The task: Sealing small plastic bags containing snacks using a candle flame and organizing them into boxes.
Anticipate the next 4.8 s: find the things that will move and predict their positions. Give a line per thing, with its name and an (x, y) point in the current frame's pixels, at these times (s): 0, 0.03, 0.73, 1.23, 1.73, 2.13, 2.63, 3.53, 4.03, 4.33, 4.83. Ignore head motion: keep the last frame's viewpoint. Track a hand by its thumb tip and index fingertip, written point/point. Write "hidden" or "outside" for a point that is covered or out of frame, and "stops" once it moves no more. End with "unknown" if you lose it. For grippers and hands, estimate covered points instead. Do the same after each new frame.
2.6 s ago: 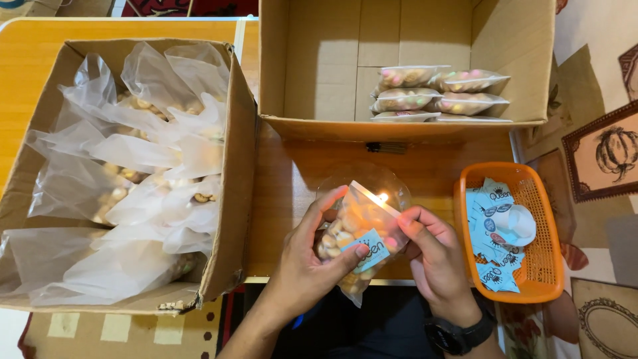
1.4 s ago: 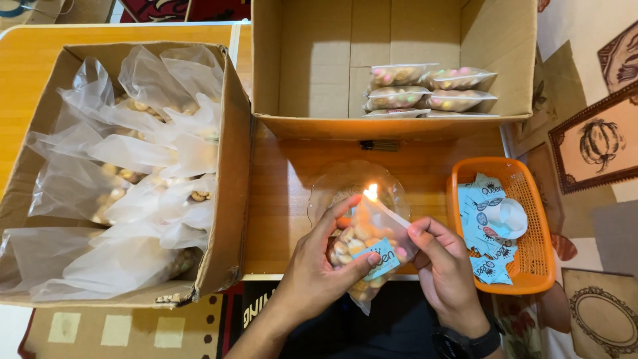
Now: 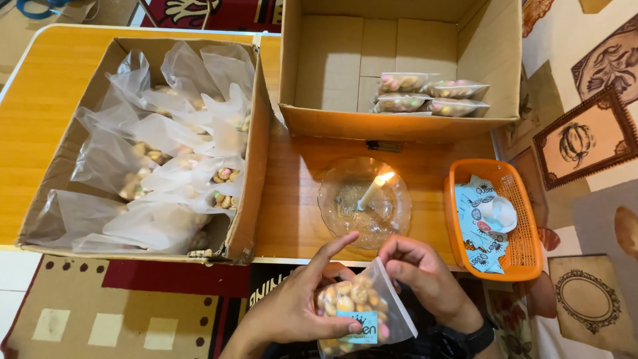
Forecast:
clear snack bag with blue Queen label: (361, 311) (361, 312) (360, 317) (361, 312) (358, 299) (355, 294) (352, 270) (398, 243) (400, 212) (402, 201) (396, 201)
left hand: (358, 330)/(356, 233) (357, 331)/(356, 234) (362, 334)/(366, 237) (359, 332)/(361, 235) (354, 319)/(352, 227) (355, 313)/(349, 224) (353, 291)/(332, 213) (371, 229)/(374, 234) (371, 204)/(372, 221) (369, 197)/(371, 213) (363, 198)/(365, 215)
right hand: (384, 263)/(386, 270) (379, 264)/(387, 272) (373, 270)/(383, 286) (388, 268)/(388, 282) (372, 273)/(375, 287) (378, 272)/(397, 289) (404, 270)/(401, 275) (410, 211)/(400, 221) (416, 179)/(410, 193) (417, 168)/(413, 183) (408, 167)/(405, 179)

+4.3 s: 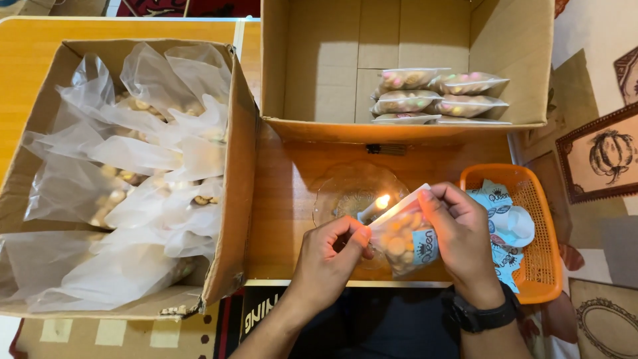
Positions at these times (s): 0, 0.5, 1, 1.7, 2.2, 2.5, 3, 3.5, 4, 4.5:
clear snack bag with blue Queen label: (405, 234) (398, 233) (391, 239) (389, 249) (387, 263) (374, 281) (373, 337) outside outside (361, 353)
left hand: (367, 230)/(369, 249) (360, 232)/(362, 251) (353, 240)/(353, 259) (352, 259)/(351, 278) (350, 273)/(351, 283) (354, 279)/(356, 273) (351, 335)/(352, 335) outside (364, 358)/(361, 356) (364, 349)/(363, 342)
right hand: (423, 193)/(418, 211) (412, 191)/(408, 204) (401, 194)/(399, 212) (390, 205)/(386, 219) (383, 218)/(381, 231) (383, 253)/(381, 261) (398, 330)/(399, 335) outside outside (366, 339)/(363, 328)

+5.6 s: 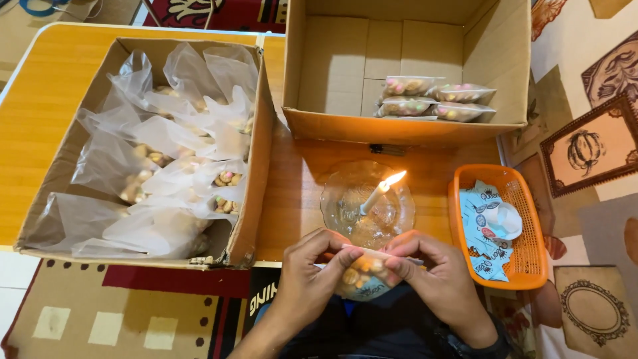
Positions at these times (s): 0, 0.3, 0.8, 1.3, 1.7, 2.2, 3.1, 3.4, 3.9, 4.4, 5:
clear snack bag with blue Queen label: (366, 272) (376, 256) (379, 234) (387, 230) (380, 219) (372, 213) (365, 293) (365, 327) (362, 343) (366, 339) (369, 326)
left hand: (357, 249)/(354, 259) (365, 250)/(364, 225) (376, 237)/(368, 195) (386, 221)/(381, 189) (376, 209)/(370, 178) (367, 204)/(359, 175) (358, 292)/(360, 236) (362, 321)/(369, 257) (364, 335)/(374, 264) (369, 331)/(377, 261) (369, 317)/(375, 253)
right hand: (388, 262)/(390, 265) (399, 237)/(397, 245) (412, 217)/(410, 226) (423, 210)/(422, 220) (412, 198)/(411, 208) (402, 194)/(401, 202) (388, 285)/(384, 312) (384, 306)/(372, 317) (379, 292)/(407, 313) (385, 282)/(400, 314) (389, 286)/(397, 312)

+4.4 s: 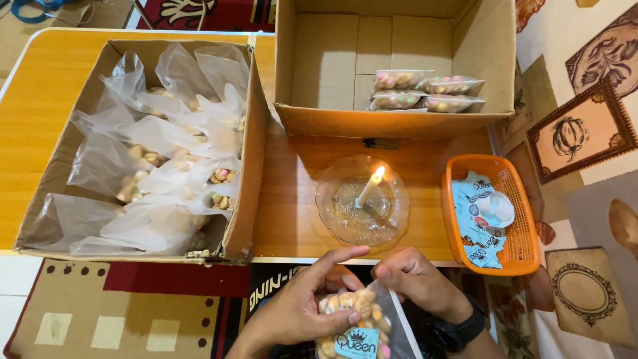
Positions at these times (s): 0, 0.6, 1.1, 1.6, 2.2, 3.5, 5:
clear snack bag with blue Queen label: (361, 326) (364, 314) (365, 296) (365, 257) (369, 265) (371, 280) (384, 258)
left hand: (362, 318)/(370, 250) (362, 305)/(367, 242) (360, 290)/(358, 234) (353, 264)/(327, 213) (374, 276)/(366, 247) (379, 293)/(381, 265) (358, 233)/(361, 241)
right hand: (378, 271)/(394, 302) (382, 274)/(391, 300) (390, 286)/(389, 301) (410, 258)/(397, 249) (377, 279)/(374, 253) (389, 258)/(386, 258) (411, 228)/(405, 229)

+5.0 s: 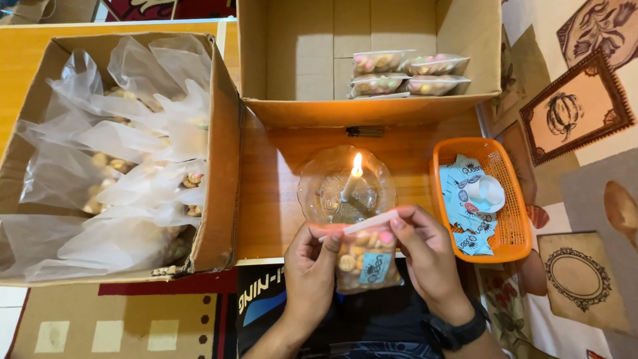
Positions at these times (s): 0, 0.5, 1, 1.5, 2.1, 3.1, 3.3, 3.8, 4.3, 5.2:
clear snack bag with blue Queen label: (367, 255) (375, 218) (370, 217) (369, 216) (371, 214) (358, 242) (355, 252) (351, 271) (356, 252) (370, 217)
left hand: (337, 232)/(342, 239) (340, 217)/(338, 227) (338, 224)/(336, 235) (339, 224)/(335, 235) (340, 222)/(333, 235) (328, 240)/(337, 240) (324, 250)/(333, 247) (327, 265)/(334, 264) (344, 230)/(349, 212) (361, 222)/(349, 185)
right hand: (394, 221)/(389, 223) (380, 176)/(379, 186) (370, 175)/(372, 192) (367, 172)/(369, 189) (365, 172)/(369, 189) (390, 211)/(389, 209) (399, 219)/(383, 201) (382, 258)/(368, 231) (381, 229)/(385, 232) (393, 181)/(397, 194)

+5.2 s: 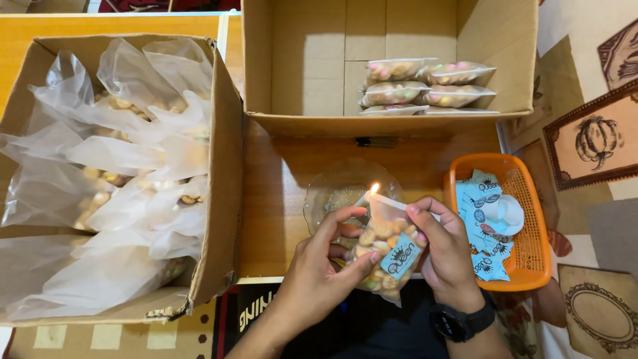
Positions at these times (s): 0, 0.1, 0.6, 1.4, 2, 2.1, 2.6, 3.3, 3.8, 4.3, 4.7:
clear snack bag with blue Queen label: (387, 249) (387, 251) (373, 314) (375, 351) (410, 330) (417, 327) (455, 304) (513, 221) (517, 221) (513, 222) (508, 220)
curled white strip of round stickers: (502, 214) (502, 214) (502, 214) (502, 214) (502, 214) (501, 213) (502, 210) (531, 246) (535, 237) (526, 235) (520, 237)
left hand: (378, 259)/(365, 215) (377, 261)/(365, 219) (352, 319)/(351, 270) (352, 352)/(349, 294) (396, 309)/(405, 311) (412, 317)/(413, 292) (458, 312)/(473, 300) (548, 263)/(532, 238) (538, 256)/(535, 251) (532, 256)/(530, 248) (524, 252)/(523, 243)
right hand: (411, 208)/(415, 222) (411, 210)/(412, 225) (386, 270)/(396, 279) (416, 340)/(396, 332) (492, 243)/(487, 245) (513, 218)/(516, 217) (516, 215)/(514, 218) (547, 263)/(555, 260) (537, 258)/(563, 247) (543, 257)/(554, 248) (565, 265)/(552, 254)

